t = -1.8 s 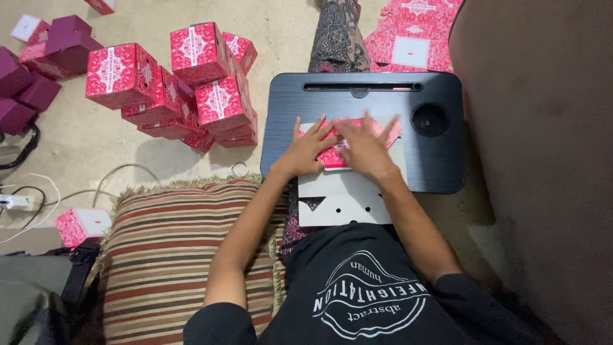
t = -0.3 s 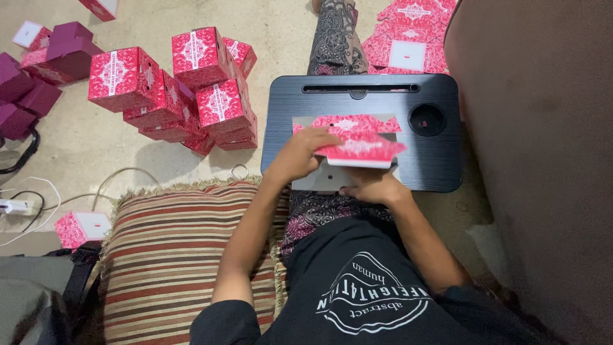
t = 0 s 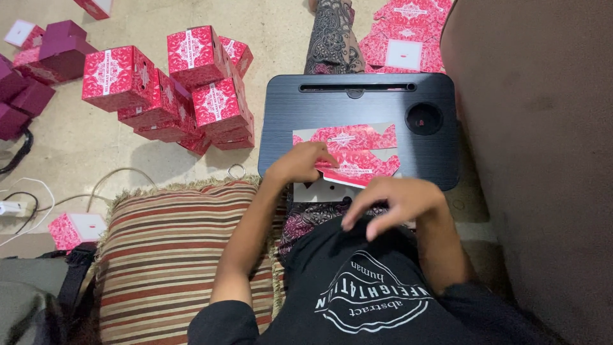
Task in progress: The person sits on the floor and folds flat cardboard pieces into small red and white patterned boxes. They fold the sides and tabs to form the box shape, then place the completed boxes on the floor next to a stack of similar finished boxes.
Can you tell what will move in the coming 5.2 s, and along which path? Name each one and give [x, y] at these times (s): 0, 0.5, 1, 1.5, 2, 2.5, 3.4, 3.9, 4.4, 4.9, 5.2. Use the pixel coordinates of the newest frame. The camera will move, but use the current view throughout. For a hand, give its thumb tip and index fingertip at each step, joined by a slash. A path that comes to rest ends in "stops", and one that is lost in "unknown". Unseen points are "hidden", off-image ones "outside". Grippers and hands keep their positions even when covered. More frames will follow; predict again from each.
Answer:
red and white patterned cardboard box: [347, 163] [343, 163] [346, 162] [347, 132] [337, 123] [306, 133] [308, 131] [307, 139] [311, 157] [308, 154] [307, 153]
left hand: [314, 174]/[336, 167] [315, 172]/[335, 168] [313, 171]/[335, 165] [329, 130]/[317, 77] [329, 187]/[342, 174] [327, 169]/[324, 145] [333, 167]/[329, 140] [343, 176]/[336, 155] [355, 210]/[363, 183] [355, 188]/[356, 168] [350, 190]/[354, 172]
right hand: [369, 242]/[344, 228] [322, 149]/[324, 123] [371, 138]/[372, 115] [381, 150]/[379, 127] [343, 176]/[338, 152] [328, 177]/[324, 156] [352, 147]/[355, 121] [353, 139]/[364, 144] [380, 158]/[380, 145] [343, 165]/[360, 136] [343, 155]/[351, 125]

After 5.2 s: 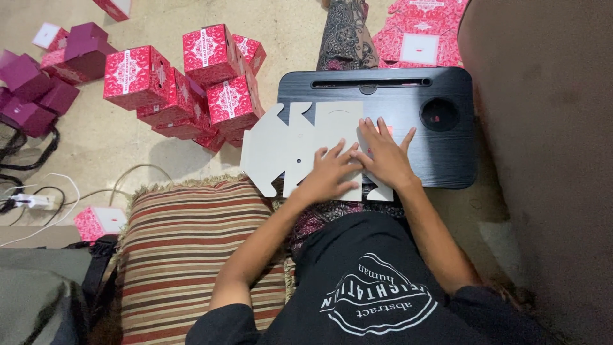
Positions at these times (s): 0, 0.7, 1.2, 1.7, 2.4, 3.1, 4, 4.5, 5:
red and white patterned cardboard box: [318, 151] [328, 165] [331, 172] [337, 175] [356, 162] [367, 160] [393, 153] stops
left hand: [361, 189]/[365, 170] [329, 166]/[324, 111] [331, 158]/[335, 156] [317, 153]/[310, 115] [324, 155]/[328, 148] [326, 154]/[308, 113] [342, 173]/[343, 146] [342, 195]/[345, 141] [339, 160]/[343, 132]
right hand: [354, 153]/[362, 122] [363, 171]/[356, 123] [346, 147]/[363, 113] [341, 162]/[356, 129] [367, 147]/[388, 116] [346, 152]/[334, 128] [357, 146]/[346, 123] [354, 143]/[350, 120] [334, 165]/[341, 124]

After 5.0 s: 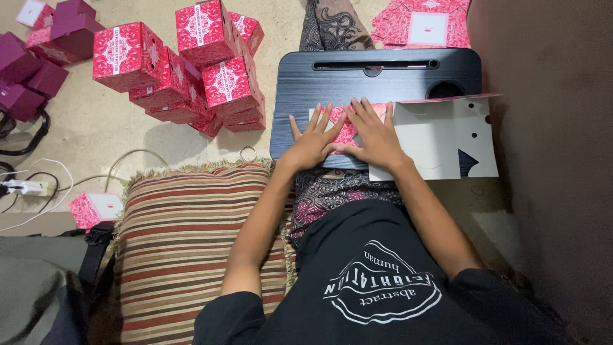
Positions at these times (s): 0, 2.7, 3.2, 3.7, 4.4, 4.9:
red and white patterned cardboard box: [400, 139] [367, 133] [370, 135] [367, 140] [361, 142] [354, 147]
left hand: [341, 145]/[346, 116] [347, 139]/[349, 119] [348, 156]/[367, 136] [367, 186]/[363, 142] [367, 151]/[367, 136] [369, 160]/[357, 133]

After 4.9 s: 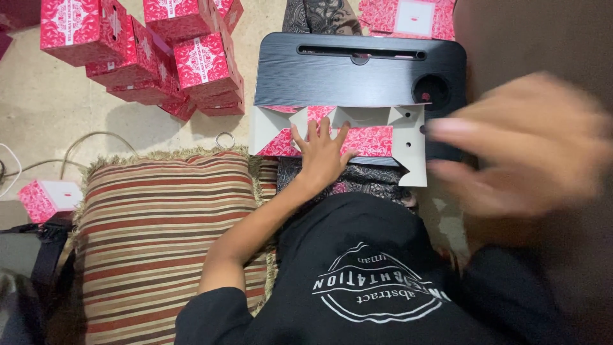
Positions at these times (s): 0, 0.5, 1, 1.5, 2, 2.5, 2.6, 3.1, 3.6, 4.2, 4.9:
red and white patterned cardboard box: [343, 137] [343, 135] [340, 132] [322, 125] [324, 121] [318, 123] [316, 125] [313, 147] [322, 132] [319, 119] [345, 94]
left hand: [358, 151]/[347, 123] [348, 149]/[345, 126] [343, 147]/[342, 126] [328, 140]/[328, 120] [329, 137]/[325, 112] [337, 139]/[335, 125] [336, 136]/[338, 122] [325, 129]/[338, 113] [314, 124]/[316, 112] [321, 122]/[310, 96] [344, 150]/[352, 116]
right hand: [477, 176]/[486, 163] [352, 198]/[351, 162] [390, 192]/[384, 160] [395, 158]/[392, 151] [385, 135]/[398, 125] [368, 125]/[373, 124] [362, 120]/[368, 116] [339, 138]/[339, 122] [355, 132]/[360, 136] [371, 122]/[377, 138] [359, 125]/[365, 131]

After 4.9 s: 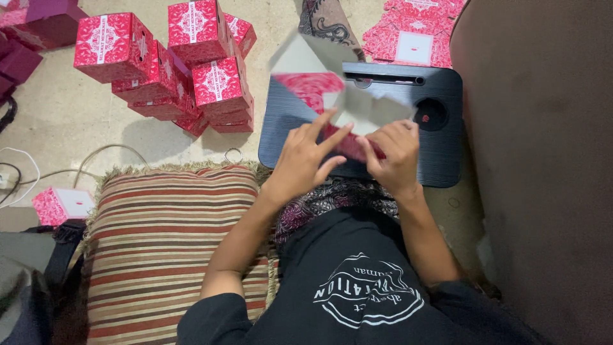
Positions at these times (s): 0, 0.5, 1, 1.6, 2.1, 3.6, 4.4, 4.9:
red and white patterned cardboard box: [347, 107] [341, 113] [340, 111] [356, 123] [354, 115] [371, 97] [337, 144] [342, 169]
left hand: [345, 159]/[352, 127] [301, 126]/[297, 100] [368, 166]/[354, 154] [330, 149]/[327, 155] [337, 158]/[335, 160] [345, 155]/[357, 135] [311, 115]/[279, 78] [338, 147]/[339, 142]
right hand: [359, 136]/[365, 142] [333, 171]/[325, 157] [369, 140]/[353, 115] [378, 122]/[375, 127] [345, 143]/[344, 140] [364, 138]/[365, 137] [368, 177]/[374, 176] [363, 156]/[384, 135]

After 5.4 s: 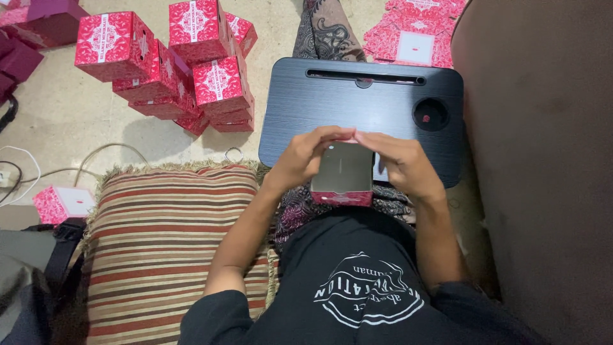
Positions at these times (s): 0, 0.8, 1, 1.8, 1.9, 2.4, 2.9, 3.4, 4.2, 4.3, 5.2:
red and white patterned cardboard box: [343, 168] [349, 162] [348, 161] [347, 159] [347, 159] [346, 159] [349, 132] [344, 121] [350, 115] [328, 94] [208, 68]
left hand: [335, 141]/[349, 131] [328, 143]/[331, 124] [326, 140]/[332, 121] [314, 135]/[325, 116] [314, 135]/[326, 116] [315, 136]/[326, 116] [320, 137]/[331, 122] [331, 146]/[331, 143] [339, 160]/[329, 99] [330, 143]/[302, 86] [269, 91]/[229, 81]
right hand: [381, 150]/[356, 137] [373, 147]/[376, 128] [372, 146]/[374, 129] [378, 141]/[373, 123] [378, 140]/[373, 122] [380, 141]/[375, 123] [372, 135]/[369, 120] [365, 142]/[361, 133] [387, 122]/[382, 98] [386, 120]/[377, 99] [358, 121]/[351, 111]

